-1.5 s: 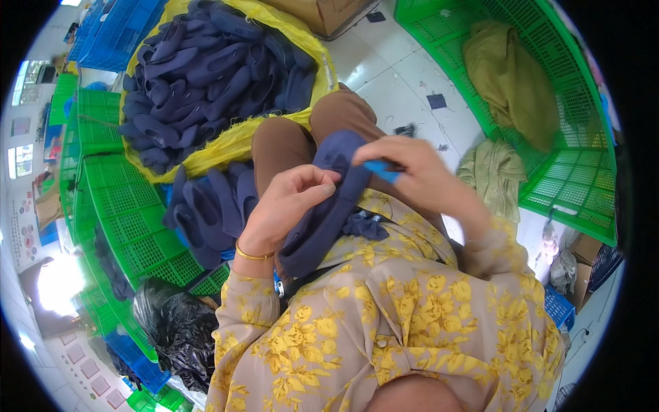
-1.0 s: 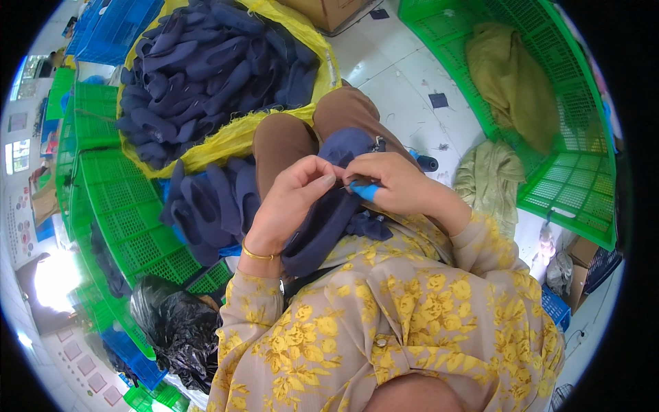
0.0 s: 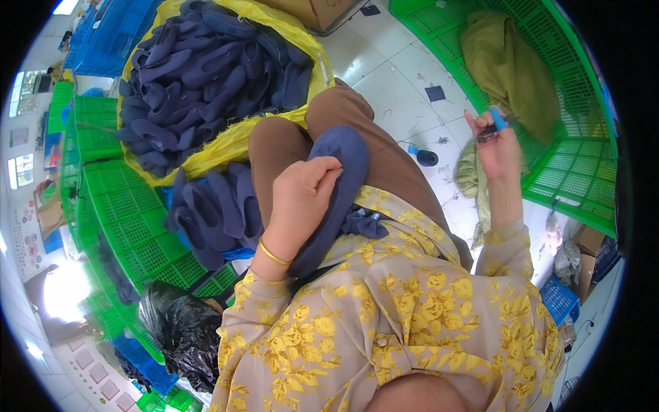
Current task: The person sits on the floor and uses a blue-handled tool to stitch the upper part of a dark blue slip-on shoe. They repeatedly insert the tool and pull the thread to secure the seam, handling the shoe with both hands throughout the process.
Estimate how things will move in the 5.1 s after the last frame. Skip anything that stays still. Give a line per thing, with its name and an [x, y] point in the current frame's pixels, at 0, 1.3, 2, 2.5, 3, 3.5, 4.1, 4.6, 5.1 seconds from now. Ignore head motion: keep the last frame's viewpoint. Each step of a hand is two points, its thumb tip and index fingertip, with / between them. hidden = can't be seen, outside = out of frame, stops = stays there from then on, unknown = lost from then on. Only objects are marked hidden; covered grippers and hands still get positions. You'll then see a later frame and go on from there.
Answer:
dark blue slip-on shoe: [332, 201] [329, 204] [324, 203] [322, 201] [214, 190] [103, 311] hidden hidden hidden
dark blue slip-on shoe: [247, 198] [247, 198] [247, 198] [247, 198] [247, 198] [247, 198] [251, 198] [307, 154] [314, 171]
black thread snips: [489, 131] [363, 156] [363, 153] [393, 171] [409, 143] hidden hidden [406, 178] [414, 213]
left hand: [336, 173]/[333, 168] [326, 163]/[326, 166] [320, 167]/[316, 162] [302, 204]/[298, 200] [164, 234]/[165, 229] [235, 201]/[230, 200] [265, 225]/[266, 224] [278, 220]/[283, 206] [325, 223]/[327, 211]
right hand: [495, 111]/[493, 111] [365, 179]/[358, 167] [354, 174]/[340, 156] [368, 194]/[350, 191] [398, 143]/[394, 135] [450, 121]/[446, 109] [446, 126]/[438, 115] [391, 186]/[386, 174] [412, 222]/[406, 211]

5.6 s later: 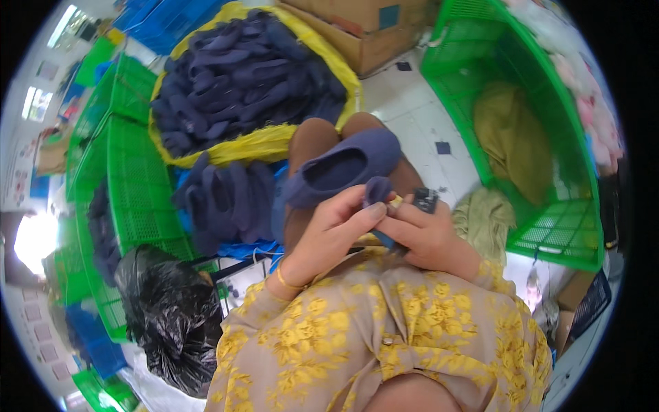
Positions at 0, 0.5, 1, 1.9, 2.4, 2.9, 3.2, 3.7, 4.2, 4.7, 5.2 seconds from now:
dark blue fabric bow: [378, 192] [377, 214] [368, 218] [373, 234] [374, 242] [374, 241] [375, 241] [372, 237] [378, 231] [363, 211] [388, 165]
black thread snips: [422, 203] [439, 192] [437, 204] [424, 211] [416, 220] [415, 221] [412, 221] [440, 202] [469, 179] [520, 183] [417, 172]
left hand: [375, 206]/[389, 196] [378, 226]/[377, 203] [360, 223]/[364, 207] [367, 235]/[374, 223] [369, 242]/[375, 235] [367, 239]/[374, 234] [368, 239]/[374, 233] [376, 240]/[380, 233] [371, 228]/[375, 226] [356, 205]/[358, 213] [354, 160]/[354, 158]
right hand: [394, 238]/[376, 219] [406, 226]/[400, 207] [413, 234]/[404, 211] [416, 243]/[389, 230] [404, 250]/[382, 239] [404, 251]/[383, 238] [396, 250]/[383, 239] [385, 248]/[381, 233] [456, 176]/[452, 172] [542, 171]/[541, 165] [397, 176]/[396, 172]

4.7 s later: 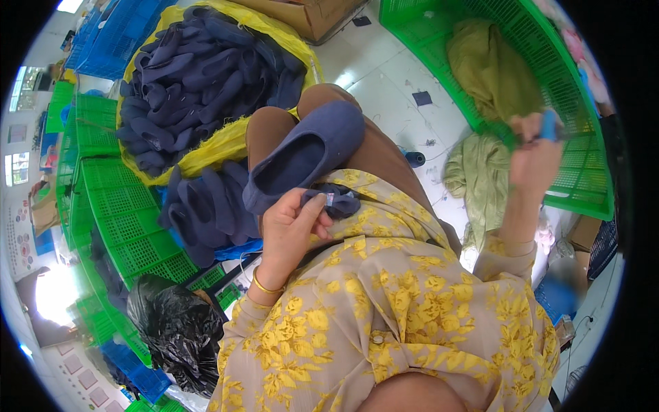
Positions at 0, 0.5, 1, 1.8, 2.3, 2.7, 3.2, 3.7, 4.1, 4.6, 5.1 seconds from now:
dark blue slip-on shoe: [305, 154] [306, 152] [306, 169] [305, 162] [308, 160] [309, 160] [307, 160] [310, 160] [307, 178] [308, 171] [315, 172]
dark blue fabric bow: [331, 201] [350, 141] [342, 151] [337, 146] [333, 152] [331, 157] [329, 157] [331, 158] [340, 175] [332, 170] [339, 175]
black thread snips: [515, 134] [386, 142] [376, 142] [370, 142] [376, 145] [380, 149] [377, 147] [379, 147] [398, 122] [427, 85] [396, 139]
left hand: [321, 197]/[325, 204] [308, 147]/[311, 141] [327, 166]/[329, 162] [332, 146]/[334, 154] [332, 150]/[335, 156] [327, 156]/[332, 151] [323, 158]/[330, 150] [328, 160]/[335, 151] [342, 181]/[347, 180] [334, 168]/[336, 168] [335, 174]/[343, 170]
right hand: [540, 117]/[537, 110] [363, 152]/[361, 146] [353, 155]/[350, 155] [349, 153]/[349, 153] [349, 155]/[352, 153] [358, 167]/[349, 158] [359, 170]/[345, 154] [355, 166]/[347, 148] [352, 169]/[346, 161] [441, 67]/[430, 63] [446, 115]/[439, 100]

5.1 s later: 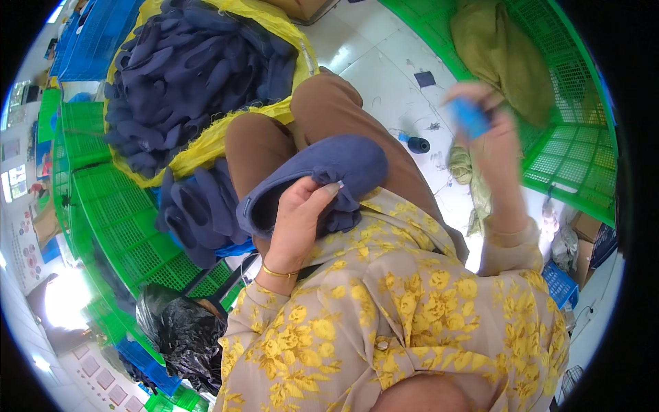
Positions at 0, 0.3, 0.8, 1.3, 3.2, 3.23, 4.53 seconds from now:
dark blue slip-on shoe: [311, 179] [309, 179] [309, 179] [307, 183] [299, 182] [300, 182] [255, 184]
dark blue fabric bow: [338, 185] [336, 186] [337, 186] [343, 179] hidden hidden [279, 229]
black thread snips: [403, 147] [383, 177] [381, 177] [367, 180] [345, 163] [345, 166] [307, 189]
sewing needle: hidden [348, 184] [344, 183] hidden hidden hidden [278, 213]
left hand: [334, 186]/[343, 179] [332, 187]/[342, 176] [334, 185]/[341, 175] [344, 190]/[338, 188] [341, 182]/[347, 175] [341, 182]/[348, 175] [277, 238]/[262, 225]
right hand: [462, 119]/[454, 101] [384, 191]/[357, 179] [378, 192]/[357, 180] [368, 198]/[365, 192] [352, 181]/[340, 180] [353, 181]/[339, 181] [297, 216]/[290, 209]

